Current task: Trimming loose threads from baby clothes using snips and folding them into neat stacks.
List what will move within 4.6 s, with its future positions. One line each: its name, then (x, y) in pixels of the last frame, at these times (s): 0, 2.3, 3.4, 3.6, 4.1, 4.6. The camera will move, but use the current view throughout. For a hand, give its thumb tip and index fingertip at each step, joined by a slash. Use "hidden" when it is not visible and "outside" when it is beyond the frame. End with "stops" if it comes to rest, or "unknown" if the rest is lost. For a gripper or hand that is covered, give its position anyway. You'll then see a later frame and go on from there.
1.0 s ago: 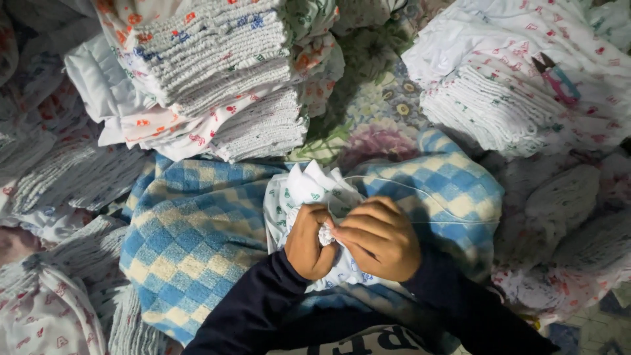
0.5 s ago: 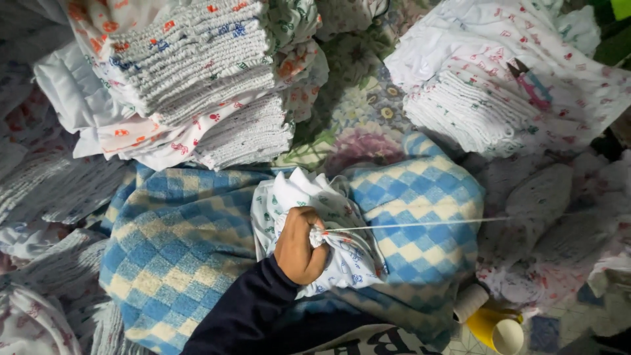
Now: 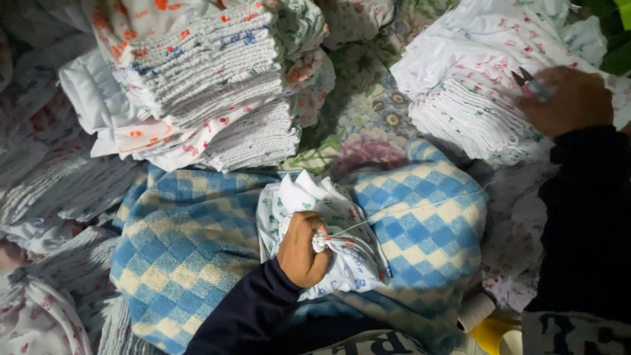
pink and blue thread snips: (533, 87) (506, 135) hidden hidden (365, 213) (374, 225)
bundle of green and blue print baby pants: (323, 239) (327, 238) (313, 251) (315, 251) (318, 244) (318, 244)
needle with white thread: (363, 223) (373, 222) (366, 228) (367, 229) (357, 196) (357, 199)
left hand: (325, 248)/(327, 229) (350, 224)/(352, 225) (355, 227)/(359, 224) (355, 228)/(358, 225) (350, 190)/(351, 192) (346, 197)/(349, 198)
right hand: (522, 103)/(548, 86) (525, 150)/(519, 148) (347, 249)/(338, 243) (347, 250)/(338, 246) (334, 217)/(343, 208) (351, 219)/(349, 212)

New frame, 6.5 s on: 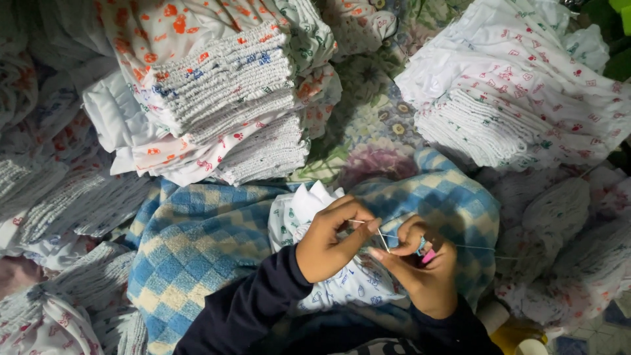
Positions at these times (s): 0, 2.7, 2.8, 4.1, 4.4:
pink and blue thread snips: (424, 248) (429, 69) (429, 72) (490, 99) (490, 99)
bundle of green and blue print baby pants: (335, 254) (32, 333) (38, 346) stops
bundle of orange and green print baby pants: (202, 51) (202, 51) (202, 51) (210, 22) outside
left hand: (373, 228)/(370, 231) (76, 244)/(12, 195) (84, 218)/(21, 167) (118, 30)/(136, 48) outside
right hand: (378, 259)/(404, 262) (410, 72)/(415, 74) (410, 74)/(414, 76) (339, 84)/(367, 1) (266, 5)/outside

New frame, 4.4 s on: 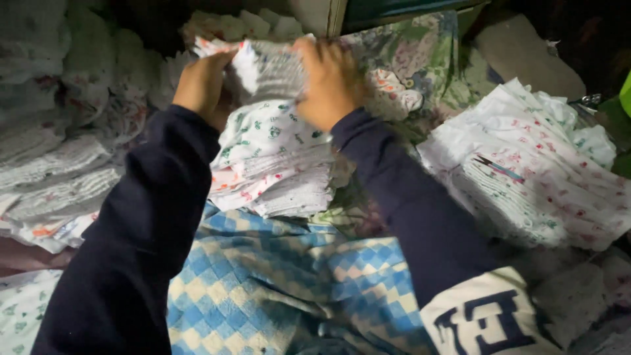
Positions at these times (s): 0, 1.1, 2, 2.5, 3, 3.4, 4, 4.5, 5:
bundle of orange and green print baby pants: (264, 69) (339, 197) (338, 314) (334, 290) (333, 288) (330, 286) (331, 282) (329, 282) (336, 285)
left hand: (225, 51)/(238, 55) (291, 175)/(296, 129) (284, 331)/(295, 335) (299, 278)/(306, 270) (289, 281)/(294, 270) (268, 276)/(256, 277) (282, 276)/(286, 269) (339, 286)/(357, 264) (337, 306)/(356, 282)
right hand: (307, 95)/(296, 48) (412, 188)/(374, 135) (383, 334)/(373, 321) (369, 275)/(358, 258) (363, 276)/(363, 271) (398, 271)/(406, 269) (366, 266)/(364, 257) (364, 288)/(368, 260) (368, 268)/(373, 258)

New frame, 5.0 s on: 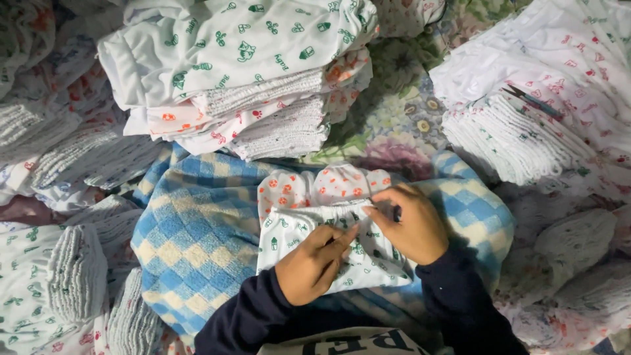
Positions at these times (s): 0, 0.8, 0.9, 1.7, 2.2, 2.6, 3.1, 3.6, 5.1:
left hand: (334, 258)/(358, 232) (335, 255)/(356, 234) (336, 255)/(356, 236) (343, 238)/(355, 206) (344, 239)/(355, 213) (346, 242)/(357, 214) (353, 244)/(363, 208) (329, 271)/(348, 228) (335, 259)/(350, 221)
right hand: (370, 212)/(376, 200) (367, 206)/(371, 199) (366, 208)/(368, 195) (367, 224)/(368, 195) (364, 235)/(371, 195) (366, 237)/(371, 200) (361, 245)/(371, 205) (370, 211)/(369, 198) (356, 249)/(365, 204)

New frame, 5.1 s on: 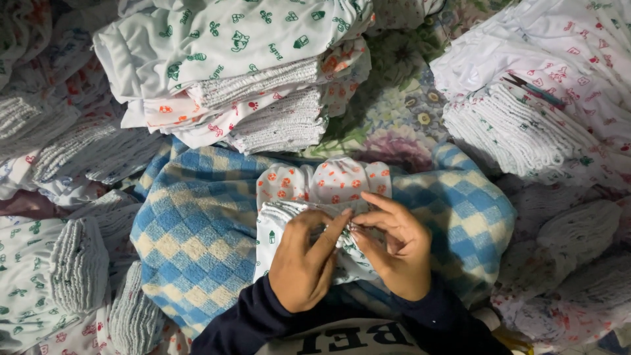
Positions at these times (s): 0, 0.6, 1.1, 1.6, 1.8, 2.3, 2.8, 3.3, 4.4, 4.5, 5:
left hand: (333, 251)/(348, 213) (321, 258)/(346, 218) (315, 270)/(333, 229) (316, 263)/(334, 221) (321, 260)/(340, 219) (327, 257)/(345, 216) (325, 264)/(348, 221) (316, 275)/(337, 230) (327, 267)/(346, 222) (328, 267)/(347, 221) (330, 260)/(348, 219)
right hand: (355, 242)/(364, 197) (368, 202)/(357, 191) (359, 214)/(360, 205) (363, 213)/(364, 207) (356, 223)/(361, 217) (366, 224)/(350, 222) (371, 210)/(357, 209) (364, 222)/(362, 210) (356, 244)/(358, 217) (356, 245)/(363, 216) (367, 237)/(355, 220)

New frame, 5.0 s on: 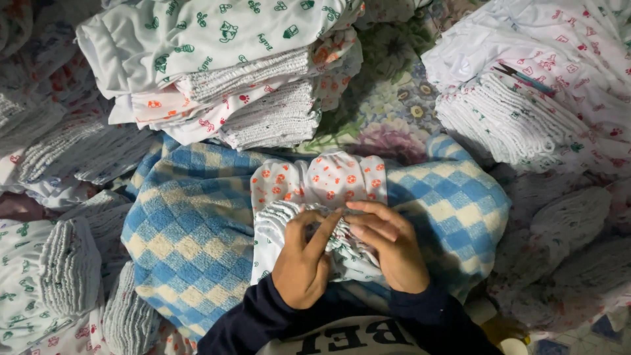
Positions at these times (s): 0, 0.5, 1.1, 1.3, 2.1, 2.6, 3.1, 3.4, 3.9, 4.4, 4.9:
left hand: (323, 255)/(339, 213) (317, 258)/(344, 215) (302, 280)/(328, 229) (304, 278)/(328, 227) (312, 272)/(334, 221) (314, 275)/(334, 224) (322, 263)/(327, 217) (310, 270)/(331, 220) (307, 289)/(328, 234) (306, 277)/(325, 225) (308, 276)/(328, 220)
right hand: (359, 230)/(347, 214) (378, 204)/(352, 199) (358, 224)/(354, 209) (355, 222)/(348, 209) (355, 229)/(351, 201) (346, 240)/(345, 205) (354, 230)/(338, 214) (369, 207)/(339, 203) (360, 223)/(341, 221) (356, 216)/(345, 208) (345, 230)/(338, 200)

